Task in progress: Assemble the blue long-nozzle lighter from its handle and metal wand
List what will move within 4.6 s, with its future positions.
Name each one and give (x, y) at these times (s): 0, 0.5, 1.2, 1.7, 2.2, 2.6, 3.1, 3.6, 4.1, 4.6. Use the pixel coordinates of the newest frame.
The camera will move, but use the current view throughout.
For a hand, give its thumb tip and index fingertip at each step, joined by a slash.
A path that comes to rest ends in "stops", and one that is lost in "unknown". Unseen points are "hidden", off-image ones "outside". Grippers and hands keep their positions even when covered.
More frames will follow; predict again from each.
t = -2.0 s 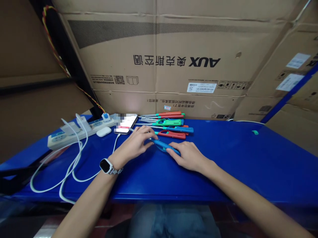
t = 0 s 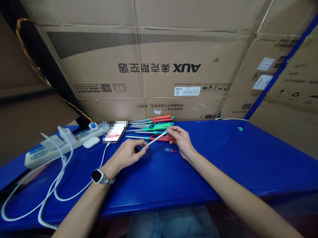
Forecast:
blue long-nozzle lighter: (141, 148) (145, 148) (142, 152) (152, 140) (157, 137) (155, 140) (158, 135) (157, 140) (153, 152) (143, 156)
small green nozzle collar: (168, 132) (154, 141) (148, 150) (153, 122) (151, 122) (148, 125) (151, 129) (148, 135) hidden hidden
left hand: (148, 147)/(148, 150) (151, 150)/(149, 137) (152, 153)/(153, 138) (159, 122)/(159, 119) (152, 114)/(155, 126) (151, 119)/(157, 129) (150, 127)/(150, 128) (131, 123)/(116, 116) (159, 155)/(160, 150) (149, 159)/(150, 153)
right hand: (167, 129)/(169, 130) (153, 141)/(154, 139) (148, 152)/(151, 148) (152, 144)/(154, 143) (156, 138)/(155, 147) (159, 135)/(151, 149) (163, 144)/(166, 141) (164, 146)/(163, 144) (162, 156)/(161, 142) (165, 147)/(167, 149)

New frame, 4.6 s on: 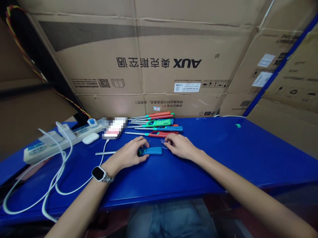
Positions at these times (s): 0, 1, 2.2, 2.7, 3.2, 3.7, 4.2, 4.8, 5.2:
small screwdriver with purple and red handle: (167, 143) (154, 131) (168, 126) (169, 128) (168, 130) (165, 133) (163, 133) (161, 130) (161, 129)
left hand: (149, 155)/(149, 149) (149, 155)/(149, 151) (158, 139)/(156, 141) (157, 141)/(157, 142) (160, 145)/(159, 142) (159, 154)/(158, 148) (159, 154)/(158, 148) (161, 126)/(159, 123) (162, 123)/(163, 124)
right hand: (164, 143)/(167, 145) (154, 129)/(156, 130) (169, 123)/(173, 124) (168, 124)/(172, 125) (166, 126)/(169, 126) (162, 128)/(164, 128) (159, 130)/(162, 130) (154, 131)/(157, 131) (156, 132)/(153, 128)

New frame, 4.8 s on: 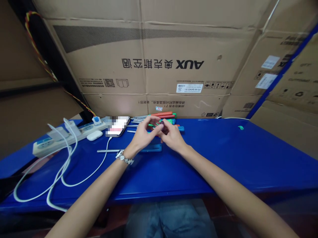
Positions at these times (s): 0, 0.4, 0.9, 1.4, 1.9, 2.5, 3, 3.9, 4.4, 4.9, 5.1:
left hand: (162, 125)/(161, 122) (163, 122)/(164, 123) (165, 121)/(165, 120) (168, 121)/(164, 124) (166, 121)/(166, 118) (166, 125)/(169, 122) (166, 124)/(161, 125) (156, 151)/(157, 146) stops
right hand: (156, 130)/(158, 130) (157, 130)/(155, 127) (155, 131)/(160, 128) (154, 131)/(159, 131) (156, 130)/(161, 132) (159, 130)/(160, 134) (156, 131)/(163, 132) (158, 126)/(159, 118) (157, 126)/(161, 125) (156, 127)/(156, 124) (157, 128)/(153, 124)

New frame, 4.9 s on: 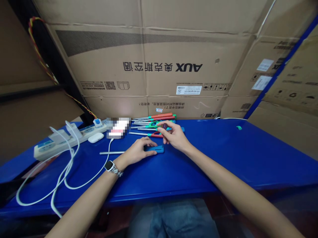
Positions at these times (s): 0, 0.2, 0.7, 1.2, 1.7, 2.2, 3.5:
blue long-nozzle lighter: (146, 150) (146, 149) (146, 149) (146, 150) (145, 149) (145, 150) (157, 119)
small screwdriver with purple and red handle: (164, 132) (164, 132) (163, 132) (164, 132) (163, 132) (175, 150) (171, 154)
left hand: (157, 152)/(158, 147) (157, 152)/(158, 146) (157, 152)/(158, 146) (158, 152)/(158, 146) (157, 152)/(158, 146) (149, 154)/(149, 147) (156, 122)/(153, 114)
right hand: (157, 129)/(157, 125) (158, 129)/(154, 125) (155, 129)/(162, 131) (163, 125)/(161, 126) (156, 128)/(165, 127) (164, 140)/(166, 144) (161, 125)/(163, 116)

